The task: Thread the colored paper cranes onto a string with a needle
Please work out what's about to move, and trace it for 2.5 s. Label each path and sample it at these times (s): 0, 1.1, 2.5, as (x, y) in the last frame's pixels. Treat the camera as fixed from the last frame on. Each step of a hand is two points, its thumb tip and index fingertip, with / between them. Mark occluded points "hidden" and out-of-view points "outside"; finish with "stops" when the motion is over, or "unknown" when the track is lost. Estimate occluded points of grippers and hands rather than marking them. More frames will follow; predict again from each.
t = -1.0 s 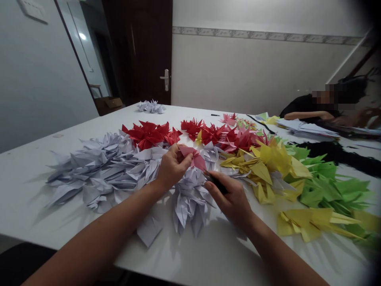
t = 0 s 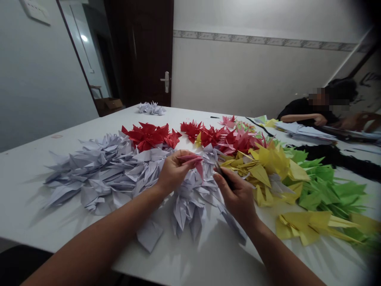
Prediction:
black thread snips: (224, 176) (225, 174) (250, 168)
pink paper crane: (194, 162) (184, 153) hidden
left hand: (200, 160)/(197, 158) (180, 150)/(182, 145) (270, 150)/(268, 147)
right hand: (215, 176)/(212, 170) (216, 174)/(215, 169) (244, 162)/(240, 159)

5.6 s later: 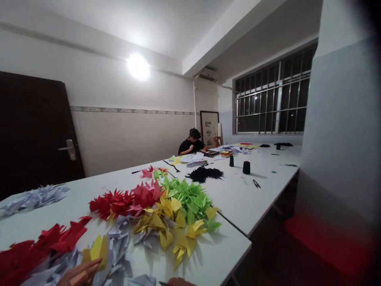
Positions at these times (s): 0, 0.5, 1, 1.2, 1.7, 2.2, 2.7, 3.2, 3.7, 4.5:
black thread snips: hidden hidden (131, 236) (134, 232) (126, 248) (125, 248) (122, 255) (129, 246) (133, 242) (129, 248)
yellow paper crane: hidden (113, 253) (111, 236) (114, 233) (97, 244) (99, 246) (110, 249) (98, 241) (87, 239) (127, 222)

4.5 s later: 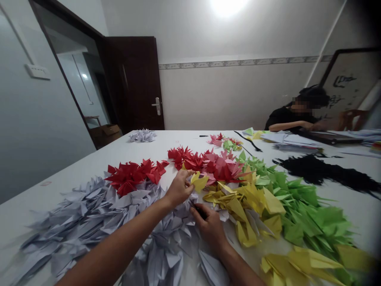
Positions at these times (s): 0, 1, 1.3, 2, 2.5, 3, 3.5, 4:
black thread snips: (199, 211) (199, 211) (198, 210) (199, 213) (198, 215) (204, 216) (204, 212) (213, 213)
yellow paper crane: (183, 168) (180, 161) (173, 164) (178, 196) (181, 200) (177, 197) (191, 178) (191, 178)
left hand: (192, 185)/(195, 174) (177, 164)/(177, 165) (174, 164)/(172, 165) (178, 198)/(173, 194) (174, 205)/(179, 201) (174, 197)/(175, 192) (186, 176)/(187, 169) outside
right hand: (191, 209)/(189, 208) (191, 207)/(190, 206) (191, 206)/(190, 207) (192, 211)/(190, 206) (191, 215)/(190, 210) (195, 212)/(194, 208) (197, 209)/(193, 209) (203, 205)/(202, 209)

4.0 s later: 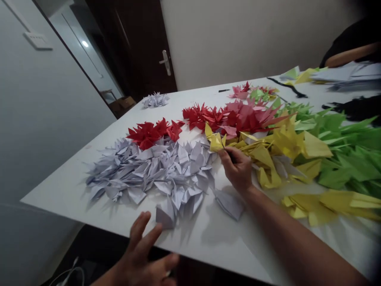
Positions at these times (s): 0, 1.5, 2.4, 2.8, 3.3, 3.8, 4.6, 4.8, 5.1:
black thread snips: (230, 155) (235, 159) (197, 135) (197, 141) (200, 137) (196, 144) (237, 143) (235, 154) (233, 154)
white paper crane: (230, 204) (216, 165) (181, 135) (183, 137) (169, 138) (179, 140) (165, 137) (170, 143) hidden
left hand: (168, 271)/(176, 254) (166, 201)/(169, 196) (178, 144)/(173, 132) (181, 147)/(174, 133) (162, 134)/(167, 134) (172, 139)/(179, 135) (166, 139)/(160, 132) (168, 147)/(169, 133) (170, 148)/(176, 136)
right hand: (219, 148)/(218, 153) (222, 158)/(223, 159) (186, 134)/(185, 131) (186, 143)/(182, 138) (187, 140)/(184, 135) (188, 144)/(185, 143) (228, 143)/(231, 144) (231, 153)/(237, 156) (232, 155)/(233, 159)

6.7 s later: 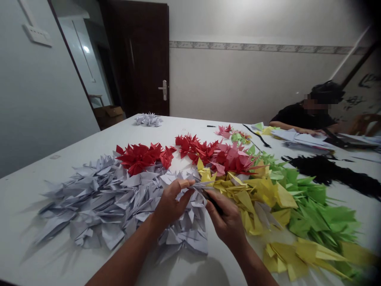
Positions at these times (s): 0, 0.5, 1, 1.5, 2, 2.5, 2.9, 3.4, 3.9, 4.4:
black thread snips: (213, 202) (213, 201) (205, 204) (204, 203) (205, 203) (209, 202) (212, 202) (276, 223) (250, 199) (208, 205)
white paper crane: (199, 188) (198, 189) (188, 177) (191, 179) (187, 180) hidden hidden hidden hidden hidden
white paper crane: (266, 216) (266, 216) (266, 216) (266, 216) (266, 216) (266, 216) (266, 216) (266, 216) (230, 189) (192, 191)
left hand: (191, 191)/(194, 183) (189, 190)/(192, 186) (188, 183)/(184, 182) (189, 185)/(185, 183) (179, 179)/(179, 175) (179, 184)/(183, 184) (179, 184)/(185, 183) (187, 190)/(193, 191) (191, 196)/(196, 187) (190, 191)/(192, 186)
right hand: (207, 202)/(202, 193) (208, 200)/(203, 191) (199, 204)/(194, 195) (199, 204)/(194, 196) (199, 203)/(196, 195) (201, 201)/(200, 194) (204, 198)/(202, 194) (267, 217)/(272, 224) (236, 199)/(236, 204) (196, 203)/(197, 201)

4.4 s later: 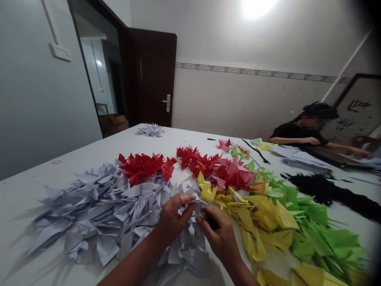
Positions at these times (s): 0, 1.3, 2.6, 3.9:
left hand: (192, 204)/(195, 199) (189, 193)/(185, 182) (198, 202)/(198, 194) (191, 195)/(190, 186)
right hand: (198, 217)/(199, 215) (204, 221)/(202, 211) stops

